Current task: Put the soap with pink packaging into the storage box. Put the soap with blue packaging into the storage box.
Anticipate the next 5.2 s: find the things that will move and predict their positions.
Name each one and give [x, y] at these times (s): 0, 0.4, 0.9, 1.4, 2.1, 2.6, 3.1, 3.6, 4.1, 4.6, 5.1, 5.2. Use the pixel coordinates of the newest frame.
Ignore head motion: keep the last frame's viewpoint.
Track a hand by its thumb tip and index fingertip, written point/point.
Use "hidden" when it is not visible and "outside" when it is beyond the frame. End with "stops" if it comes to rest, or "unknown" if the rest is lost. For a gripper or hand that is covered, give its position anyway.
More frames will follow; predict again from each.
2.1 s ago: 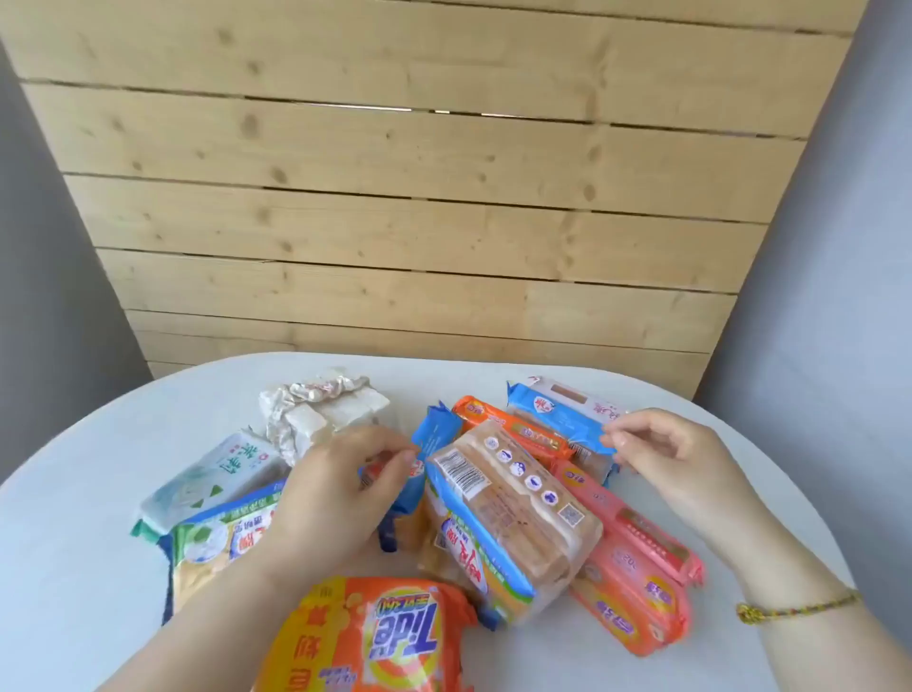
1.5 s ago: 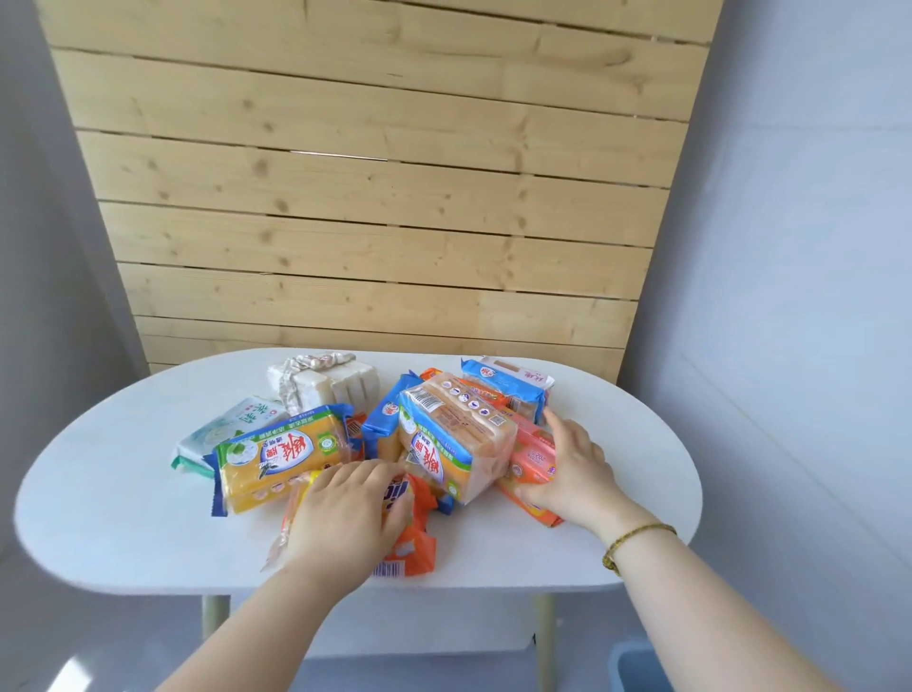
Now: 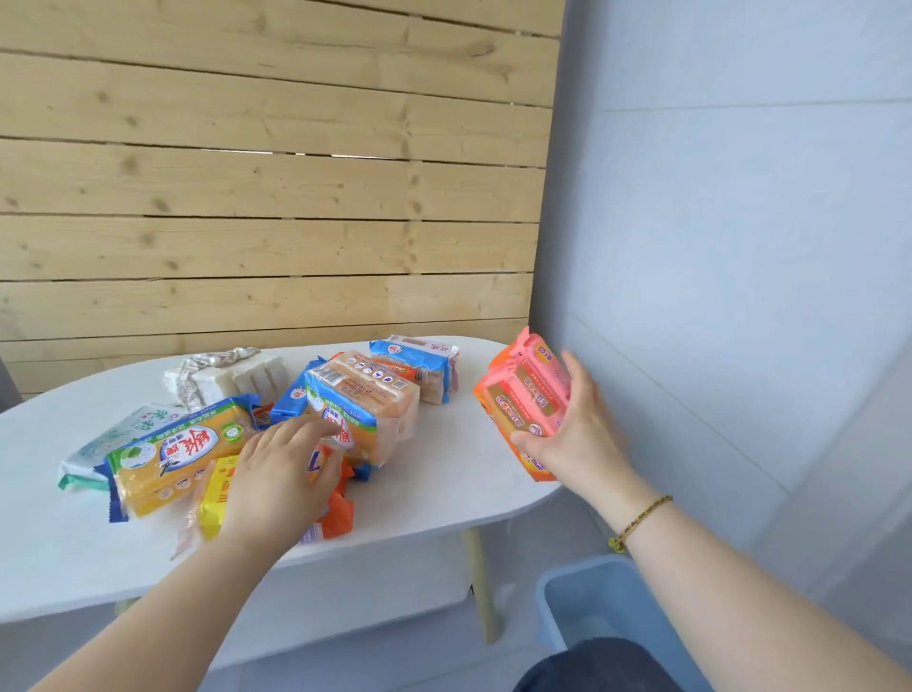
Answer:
pair of pink-wrapped soap bars: [524, 401] [640, 489] [615, 605] [588, 633] [590, 645] [570, 634] [568, 634] [568, 635] [587, 614] stops
left hand: [336, 441]/[335, 428] [556, 527]/[561, 530] [565, 621]/[552, 546] [559, 644]/[550, 557] [557, 640]/[554, 562] [554, 637]/[553, 560] [554, 636]/[553, 561] [556, 635]/[556, 560] [594, 557]/[598, 533] [416, 467]/[418, 433] [395, 410]/[383, 365] [395, 401]/[383, 383]
right hand: [512, 429]/[556, 346] [621, 522]/[650, 442] [594, 612]/[621, 572] [573, 622]/[628, 623] [575, 632]/[622, 658] [576, 607]/[606, 642] [572, 620]/[587, 621] [579, 608]/[585, 605] [620, 572]/[607, 579] [565, 457]/[563, 460] [415, 372]/[421, 326] [411, 370]/[410, 327]

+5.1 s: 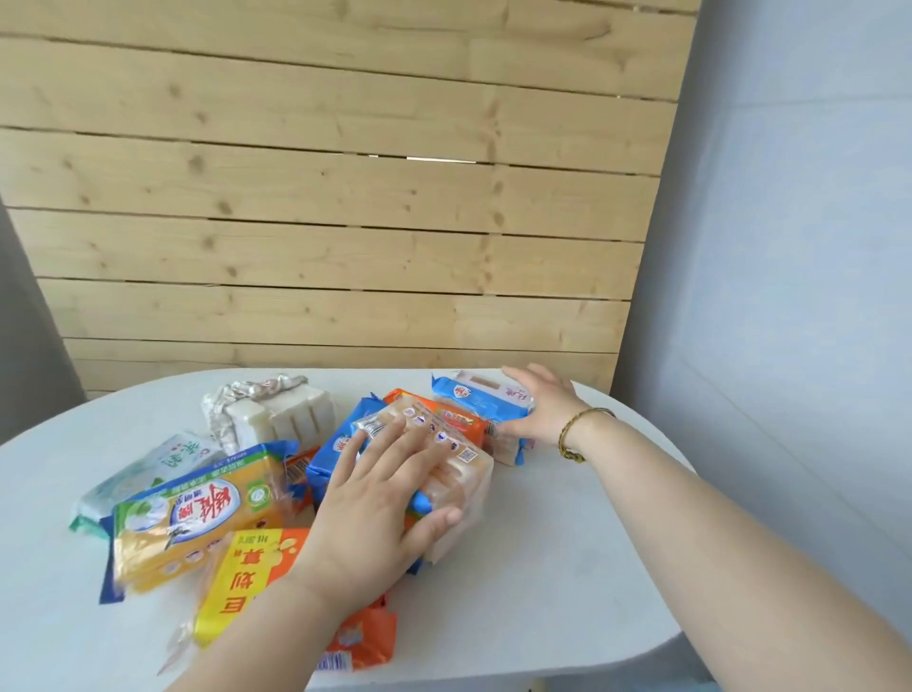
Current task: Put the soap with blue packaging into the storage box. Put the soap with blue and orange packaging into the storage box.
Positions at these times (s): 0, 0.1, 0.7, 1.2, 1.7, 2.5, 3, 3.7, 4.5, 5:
pair of blue- and white-wrapped soap bars: [484, 404] [481, 402] [480, 405] [521, 398] [729, 491] outside outside outside outside outside
left hand: [468, 516]/[453, 427] [467, 495]/[450, 450] [460, 483]/[442, 456] [470, 493]/[444, 461] [618, 578]/[545, 464] outside outside outside outside outside
right hand: [489, 427]/[498, 366] [483, 421]/[485, 364] [485, 426]/[486, 366] [502, 407]/[536, 363] [694, 509]/[753, 410] outside outside outside outside outside

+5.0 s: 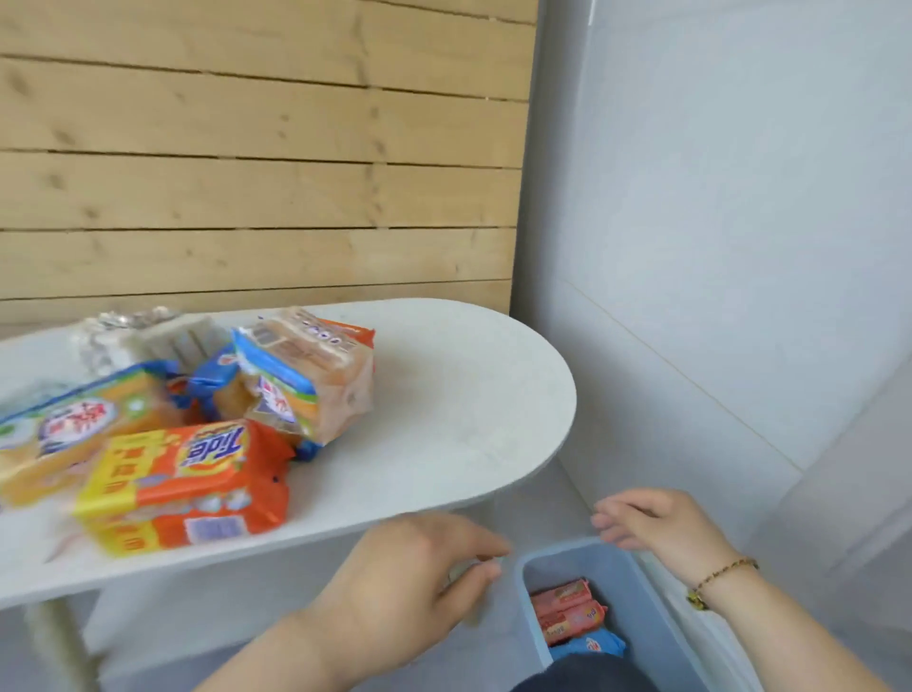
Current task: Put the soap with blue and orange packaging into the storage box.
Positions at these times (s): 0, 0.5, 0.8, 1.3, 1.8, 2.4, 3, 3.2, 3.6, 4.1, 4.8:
clear-wrapped soap multipack with blue stripe: [305, 375] [305, 375] [301, 378] [309, 386] [422, 384] [443, 396] [457, 375] stops
orange-wrapped soap bar: [351, 334] [351, 334] [351, 334] [351, 334] [351, 334] [351, 334] [328, 340] [327, 341] [342, 328] [374, 274] [761, 572]
blue-topped amber soap bar: [218, 380] [218, 380] [218, 380] [218, 380] [218, 380] [218, 380] [218, 380] [218, 380] [268, 344] [248, 268] [692, 555]
left hand: [498, 558]/[514, 553] [198, 439]/[206, 434] [223, 448]/[224, 464] [225, 446]/[235, 417] [269, 451]/[252, 413] [265, 469]/[243, 442] [225, 427]/[210, 404] [230, 399]/[218, 371] [257, 357]/[252, 336] [248, 269]/[223, 219] [675, 566]/[701, 504]
right hand: [600, 507]/[591, 518] [367, 358]/[372, 331] [250, 382]/[296, 291] [288, 389]/[310, 304] [402, 388]/[420, 313] [415, 405]/[448, 327] [320, 349]/[335, 333] [323, 352]/[339, 332] [336, 331]/[360, 314] [355, 275]/[393, 261] [740, 555]/[794, 566]

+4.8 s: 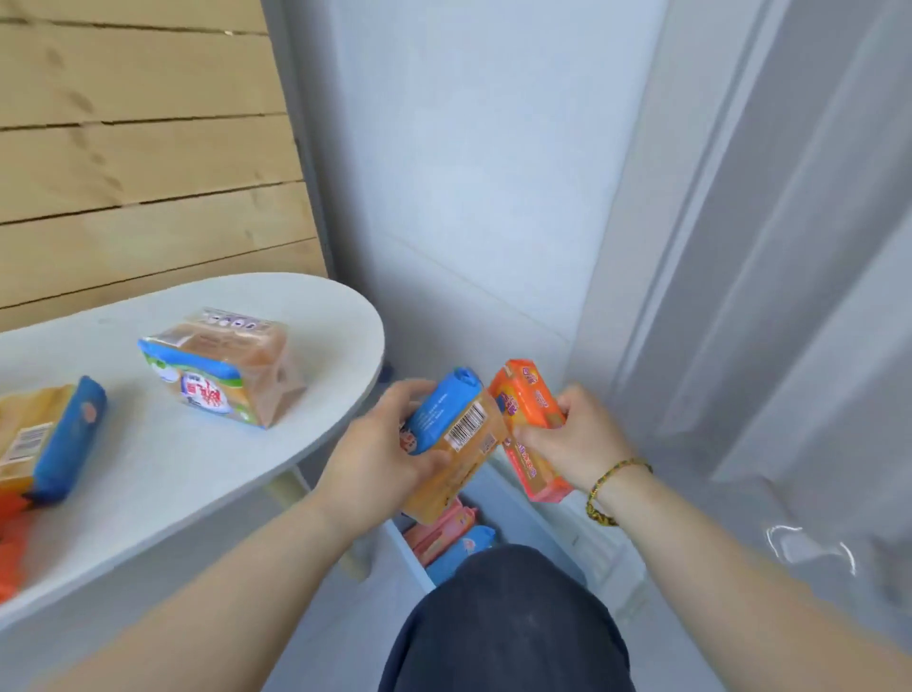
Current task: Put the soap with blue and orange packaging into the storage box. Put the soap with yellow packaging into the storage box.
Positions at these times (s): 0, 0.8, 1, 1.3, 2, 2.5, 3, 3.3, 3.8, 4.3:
orange-wrapped soap bar: [529, 429] [522, 564] [522, 580] [516, 602] [497, 623] [490, 627] [492, 602] stops
blue-topped amber soap bar: [453, 439] [487, 551] [494, 562] [499, 568] [501, 577] [477, 581] stops
left hand: [451, 454]/[452, 393] [487, 575]/[479, 520] [491, 583]/[487, 528] [487, 590]/[496, 534] [475, 585]/[486, 561] [465, 546]/[460, 513] [426, 532]/[440, 518] [351, 489]/[378, 473] outside outside
right hand: [511, 422]/[545, 416] [507, 576]/[528, 573] [500, 588]/[533, 588] [481, 601]/[524, 609] [503, 596]/[536, 578] [503, 582]/[492, 582] [510, 558]/[495, 560] [463, 481]/[448, 481] [92, 430]/[98, 422] outside/[36, 371]

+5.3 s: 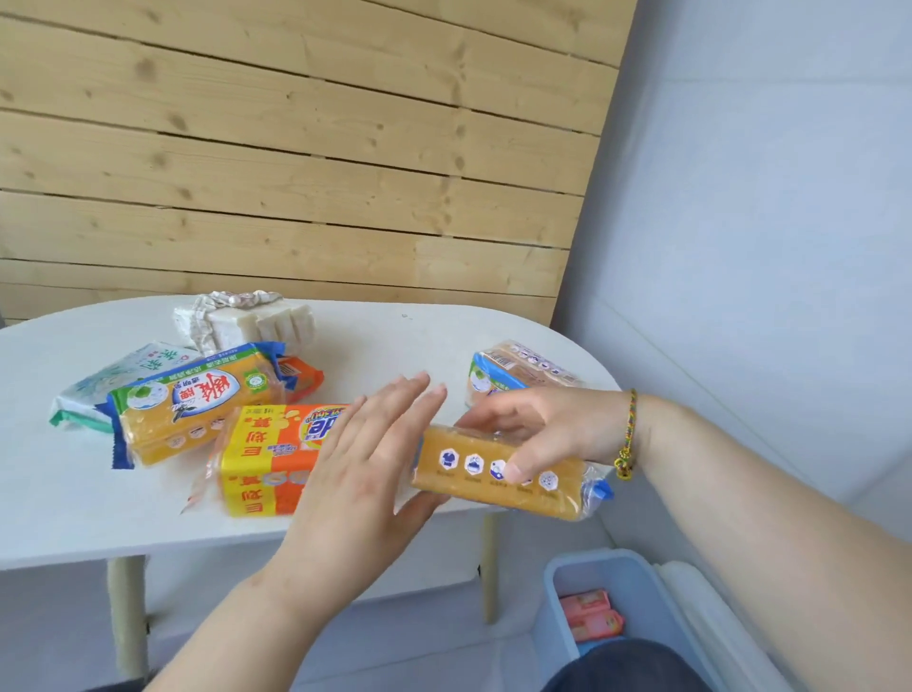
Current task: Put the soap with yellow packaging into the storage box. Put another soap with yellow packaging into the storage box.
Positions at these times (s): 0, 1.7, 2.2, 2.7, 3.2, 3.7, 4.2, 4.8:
yellow soap bar with blue edge and barcode: [510, 474] outside outside hidden hidden hidden hidden hidden
yellow soap bar with blue ends and logo: [197, 402] [197, 402] [197, 402] [197, 402] [197, 402] [197, 402] [213, 398] [172, 383]
left hand: [451, 489]/[444, 389] outside/[591, 655] outside/[587, 656] [577, 667]/[586, 642] [570, 537]/[582, 523] [240, 448]/[248, 426] [203, 428]/[145, 352] [149, 377]/[106, 347]
right hand: [498, 480]/[451, 434] outside outside outside [674, 568]/[674, 577] [409, 434]/[404, 436] [229, 376]/[219, 338] [184, 404]/[152, 320]

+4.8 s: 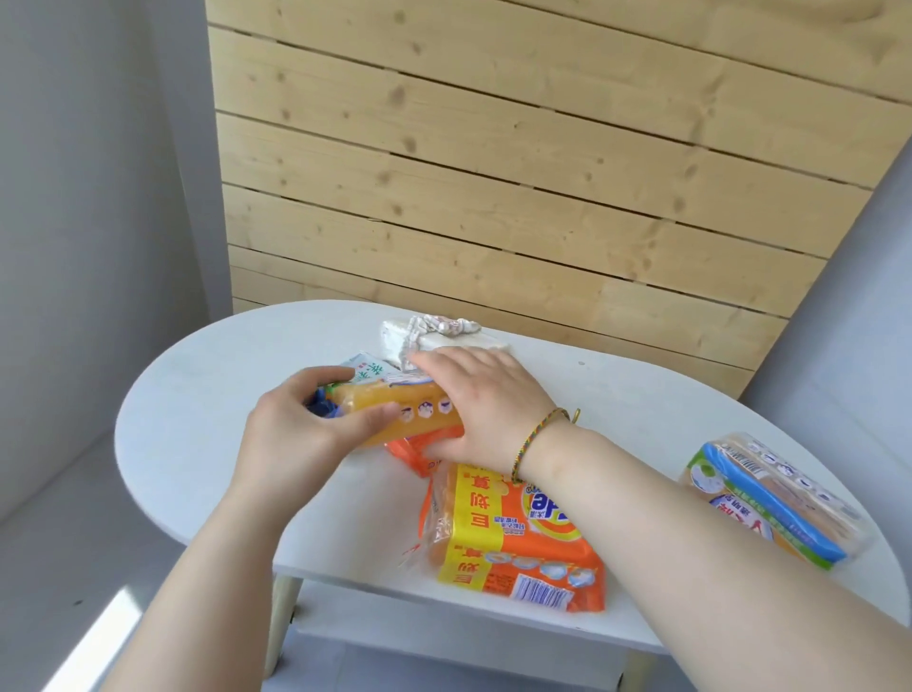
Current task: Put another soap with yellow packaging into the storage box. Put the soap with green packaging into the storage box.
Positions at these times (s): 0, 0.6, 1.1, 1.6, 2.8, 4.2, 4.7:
yellow soap bar with blue ends and logo: [392, 407] [682, 487] outside outside outside outside outside
left hand: [394, 407]/[362, 369] [714, 534]/[684, 448] outside outside outside outside [626, 572]/[649, 580]
right hand: [412, 438]/[398, 345] [697, 506]/[670, 415] outside outside outside outside [820, 621]/[837, 645]

